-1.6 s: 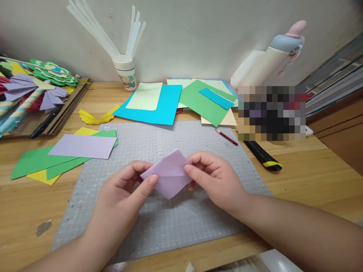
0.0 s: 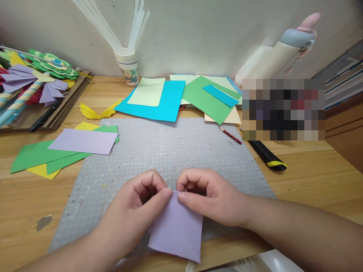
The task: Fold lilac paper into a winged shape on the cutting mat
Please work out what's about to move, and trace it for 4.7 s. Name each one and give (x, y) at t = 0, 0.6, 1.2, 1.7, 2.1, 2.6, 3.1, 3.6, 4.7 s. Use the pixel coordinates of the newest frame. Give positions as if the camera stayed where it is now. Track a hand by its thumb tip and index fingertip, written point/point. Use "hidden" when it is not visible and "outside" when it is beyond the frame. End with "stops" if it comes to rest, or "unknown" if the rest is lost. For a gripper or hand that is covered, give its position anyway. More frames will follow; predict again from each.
folded lilac paper: (178, 225) (166, 208) (173, 205) (176, 211) (173, 201) (173, 200) (174, 203) (174, 209) (169, 210)
left hand: (174, 189)/(162, 203) (156, 174)/(148, 188) (162, 183)/(166, 181) (170, 187)/(171, 196) (163, 182)/(163, 189) (162, 183)/(178, 177) (162, 183)/(173, 185) (161, 186)/(177, 187) (166, 186)/(174, 187)
right hand: (176, 200)/(183, 201) (186, 183)/(192, 188) (179, 190)/(187, 193) (179, 196)/(186, 200) (181, 188)/(184, 179) (181, 187)/(184, 188) (181, 187)/(184, 189) (182, 178)/(179, 189) (180, 187)/(180, 182)

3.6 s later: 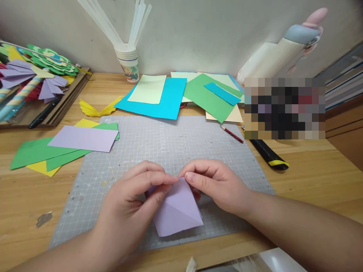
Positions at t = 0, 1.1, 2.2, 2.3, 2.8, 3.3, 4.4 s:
folded lilac paper: (175, 207) (170, 208) (174, 211) (174, 211) (175, 214) (169, 209) (181, 218)
left hand: (162, 184)/(178, 185) (167, 184)/(176, 186) (172, 186)/(164, 193) (172, 186)/(164, 194) (175, 187)/(169, 189) (175, 189)/(169, 197) (182, 196)/(174, 206)
right hand: (183, 176)/(180, 187) (181, 185)/(181, 181) (184, 187)/(180, 177) (184, 187)/(179, 178) (183, 190)/(178, 177) (181, 194)/(183, 196) (181, 205)/(197, 205)

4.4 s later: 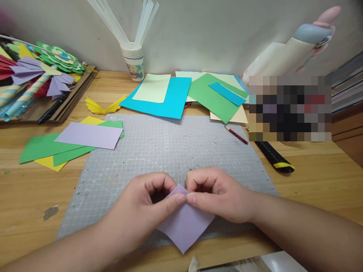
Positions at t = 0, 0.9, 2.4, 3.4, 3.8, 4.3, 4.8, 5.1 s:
folded lilac paper: (184, 217) (186, 225) (182, 185) (179, 187) (177, 185) stops
left hand: (186, 194)/(177, 205) (181, 199)/(172, 213) (170, 175)/(180, 172) (166, 229)/(184, 211) (166, 227)/(183, 207) (182, 182)/(177, 170) (181, 185)/(174, 168) (179, 178)/(174, 170)
right hand: (185, 203)/(201, 204) (181, 203)/(193, 210) (181, 162)/(185, 165) (188, 181)/(178, 180) (190, 190)/(168, 175) (192, 148)/(181, 131) (187, 168)/(188, 163) (186, 177)/(182, 162)

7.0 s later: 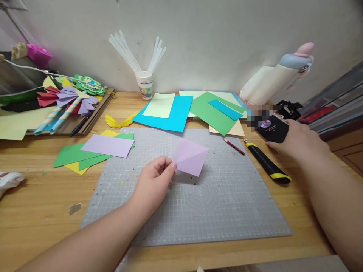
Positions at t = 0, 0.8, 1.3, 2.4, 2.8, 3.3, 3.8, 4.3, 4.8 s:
folded lilac paper: (190, 157) (192, 159) (192, 159) (185, 149) (186, 152) (176, 143) (190, 156) (197, 155) (199, 156)
left hand: (178, 163)/(175, 174) (179, 164)/(175, 175) (179, 165)/(175, 176) (170, 156)/(170, 168) (171, 156)/(170, 168) (165, 151)/(164, 162) (175, 159)/(173, 165) (178, 157)/(180, 164) (183, 162)/(183, 163)
right hand: (265, 141)/(283, 124) (276, 130)/(285, 122) (264, 129)/(284, 122) (244, 130)/(241, 124) (273, 136)/(279, 128) (227, 132)/(216, 133) (186, 155)/(186, 159) (188, 155)/(186, 157) (188, 157)/(188, 160)

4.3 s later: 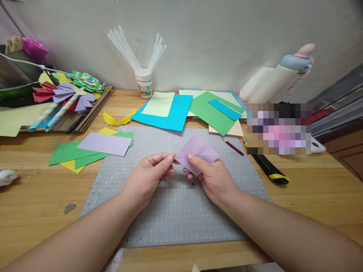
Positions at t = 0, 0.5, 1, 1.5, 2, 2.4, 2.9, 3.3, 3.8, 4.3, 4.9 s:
folded lilac paper: (196, 155) (198, 155) (196, 157) (197, 157) (198, 157) (195, 152) (180, 146) (183, 146) (185, 149) stops
left hand: (177, 156)/(179, 164) (182, 162)/(182, 162) (180, 162)/(176, 170) (181, 162)/(177, 170) (182, 162)/(180, 170) (180, 159)/(178, 168) (183, 165)/(176, 173) (185, 166)/(180, 170) (184, 166)/(176, 175) (187, 168)/(182, 174) (174, 163)/(174, 168)
right hand: (188, 155)/(185, 156) (187, 157)/(187, 159) (186, 161)/(184, 162) (187, 160)/(186, 161) (187, 161)/(186, 162) (183, 165)/(179, 163) (181, 169)/(179, 169) (181, 170)/(181, 172) (181, 169)/(182, 181) (180, 174)/(184, 182) (182, 172)/(185, 183)

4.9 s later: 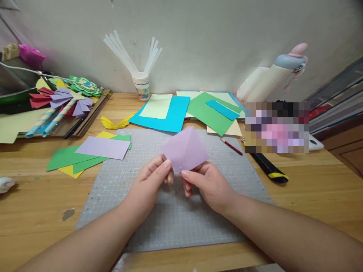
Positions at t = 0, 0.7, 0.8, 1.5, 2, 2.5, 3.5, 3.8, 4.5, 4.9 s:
folded lilac paper: (185, 150) (174, 176) (176, 184) (174, 198) (172, 198) (173, 196) (183, 179) (180, 177) (179, 160) (179, 167)
left hand: (172, 165)/(172, 171) (174, 159)/(168, 167) (181, 165)/(174, 172) (182, 186)/(180, 190) (181, 187)/(179, 191) (181, 183)/(178, 189) (179, 166)/(174, 156) (173, 160)/(166, 153) (180, 172)/(179, 159) (170, 166)/(169, 169)
right hand: (180, 174)/(184, 185) (195, 151)/(195, 158) (187, 160)/(187, 167) (186, 185)/(192, 189) (185, 185)/(193, 191) (187, 184)/(193, 188) (181, 166)/(181, 167) (180, 166)/(181, 169) (183, 157)/(183, 163) (186, 155)/(189, 152)

